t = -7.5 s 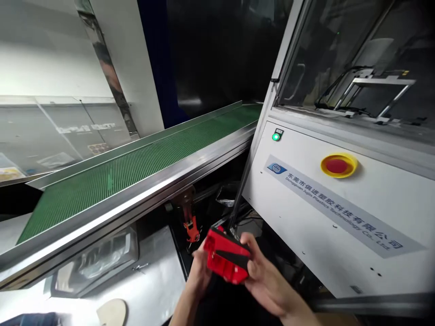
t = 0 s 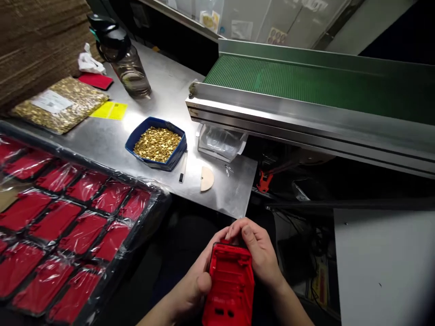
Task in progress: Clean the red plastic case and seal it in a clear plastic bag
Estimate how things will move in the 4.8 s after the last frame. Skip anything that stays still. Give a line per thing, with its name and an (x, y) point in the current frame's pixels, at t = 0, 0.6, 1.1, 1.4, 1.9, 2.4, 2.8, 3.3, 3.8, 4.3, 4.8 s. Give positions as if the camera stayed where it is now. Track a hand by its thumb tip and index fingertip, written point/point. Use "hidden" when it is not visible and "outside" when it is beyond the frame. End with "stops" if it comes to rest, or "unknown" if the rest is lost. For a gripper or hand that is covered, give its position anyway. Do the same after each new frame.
red and black plastic case: (230, 286) (207, 273) (268, 321) outside (264, 303) (271, 288) (272, 282) (259, 277) (252, 272) stops
left hand: (201, 282)/(232, 228) (182, 261)/(214, 220) (255, 287)/(267, 259) (266, 315)/(269, 263) (259, 278)/(263, 239) (270, 278)/(269, 233) (271, 273)/(267, 231) (255, 267)/(254, 224) (247, 261)/(249, 222) (243, 252)/(246, 221) (246, 253)/(248, 223)
right hand: (243, 225)/(233, 239) (228, 212)/(218, 233) (276, 252)/(267, 270) (282, 262)/(274, 278) (275, 238)/(266, 256) (281, 233)/(273, 251) (285, 232)/(274, 248) (269, 226)/(259, 242) (265, 226)/(255, 240) (273, 220)/(266, 238) (280, 223)/(268, 232)

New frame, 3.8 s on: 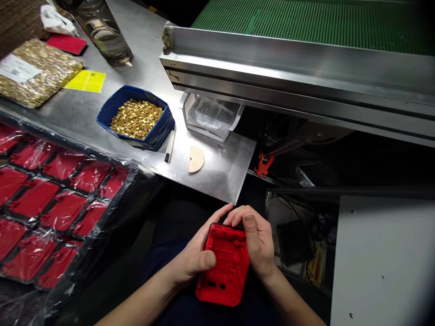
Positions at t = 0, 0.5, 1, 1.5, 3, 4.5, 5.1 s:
red and black plastic case: (224, 265) (221, 262) (224, 264) (230, 286) (231, 293) (234, 299) (231, 296)
left hand: (213, 256)/(232, 208) (211, 244)/(229, 207) (215, 246)/(232, 209) (237, 293)/(253, 233) (243, 316)/(253, 249) outside/(261, 255) (242, 324)/(251, 236)
right hand: (247, 214)/(234, 229) (258, 208)/(248, 227) (267, 211)/(252, 220) (236, 233)/(229, 235) (235, 248)/(236, 251) (239, 253)/(236, 258) (257, 213)/(263, 220)

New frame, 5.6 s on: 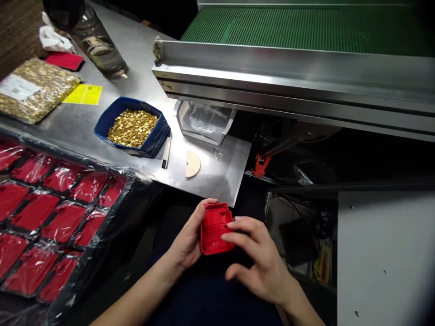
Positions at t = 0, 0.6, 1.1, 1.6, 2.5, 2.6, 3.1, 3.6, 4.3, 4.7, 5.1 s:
red and black plastic case: (217, 229) (222, 214) (224, 225) (219, 227) (220, 237) (218, 238) (215, 231) (229, 239) (238, 228) (215, 241) (181, 245)
left hand: (204, 205)/(216, 204) (206, 189)/(216, 185) (219, 211)/(228, 201) (212, 204)/(228, 202) (220, 217)/(232, 211) (216, 211)/(232, 211) (211, 202)/(228, 203) (226, 213)/(238, 211) (235, 275)/(225, 196) (189, 217)/(216, 200) (163, 217)/(188, 210)
right hand: (229, 267)/(225, 234) (236, 233)/(227, 226) (228, 224)/(218, 219) (223, 228)/(214, 225) (222, 240)/(216, 242) (220, 241)/(214, 242) (224, 253)/(213, 235) (229, 229)/(224, 230) (248, 209)/(241, 210) unknown

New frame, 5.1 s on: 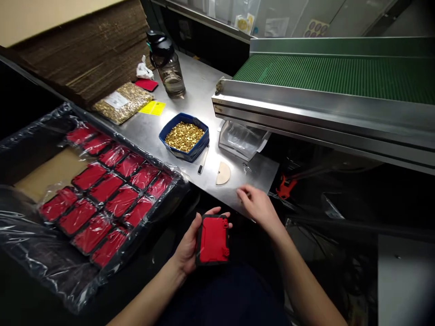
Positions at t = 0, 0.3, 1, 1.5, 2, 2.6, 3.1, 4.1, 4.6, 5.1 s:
red and black plastic case: (213, 240) (198, 251) (219, 267) (220, 262) (223, 259) (223, 259) (220, 259) (221, 257) (221, 258) (215, 240)
beige semicircular pad: (223, 173) (219, 170) (232, 280) (231, 256) (227, 267) (229, 266) (237, 258) (226, 257) (230, 264) (239, 223)
left hand: (201, 211)/(220, 210) (194, 219)/(220, 222) (220, 233)/(235, 237) (222, 230)/(235, 238) (223, 228)/(234, 236) (224, 228)/(235, 235) (221, 228)/(233, 235) (222, 228)/(233, 235) (223, 227)/(235, 237) (215, 218)/(230, 226)
right hand: (237, 191)/(235, 197) (213, 177)/(222, 169) (239, 285)/(237, 283) (237, 270)/(237, 269) (235, 269)/(235, 267) (237, 265)/(238, 267) (239, 264)/(240, 266) (235, 264)/(239, 264) (234, 265)/(235, 265) (240, 225)/(238, 223)

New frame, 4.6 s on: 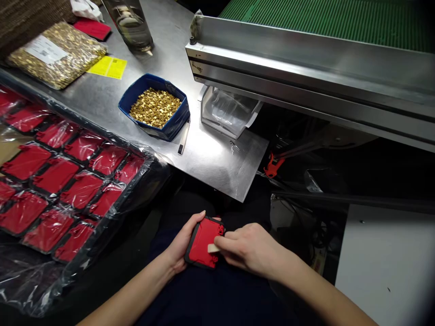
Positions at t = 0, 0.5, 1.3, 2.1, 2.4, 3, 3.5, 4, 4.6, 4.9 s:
red and black plastic case: (205, 243) (198, 226) (194, 223) (188, 234) (194, 230) (193, 230) (207, 228) (211, 223) (218, 217) (217, 212)
beige semicircular pad: (214, 248) (224, 206) (218, 171) stops
orange air blow gun: (273, 165) (273, 165) (269, 170) (234, 246) (249, 252) (252, 237) (261, 219) (273, 165) (278, 165) (278, 165)
left hand: (206, 212)/(219, 220) (198, 203)/(214, 209) (188, 199)/(207, 201) (190, 210)/(202, 213) (204, 242)/(200, 202) (191, 230)/(196, 198) (210, 249)/(219, 199) (203, 205)/(215, 208) (216, 202)/(215, 204) (212, 197)/(217, 196)
right hand: (217, 251)/(219, 249) (224, 209)/(222, 207) (276, 173)/(266, 165) (243, 253)/(243, 246) (256, 258)/(257, 255) (248, 245)/(258, 242) (265, 218)/(257, 212) (274, 166)/(268, 160) (280, 176)/(285, 167) (225, 233)/(224, 207)

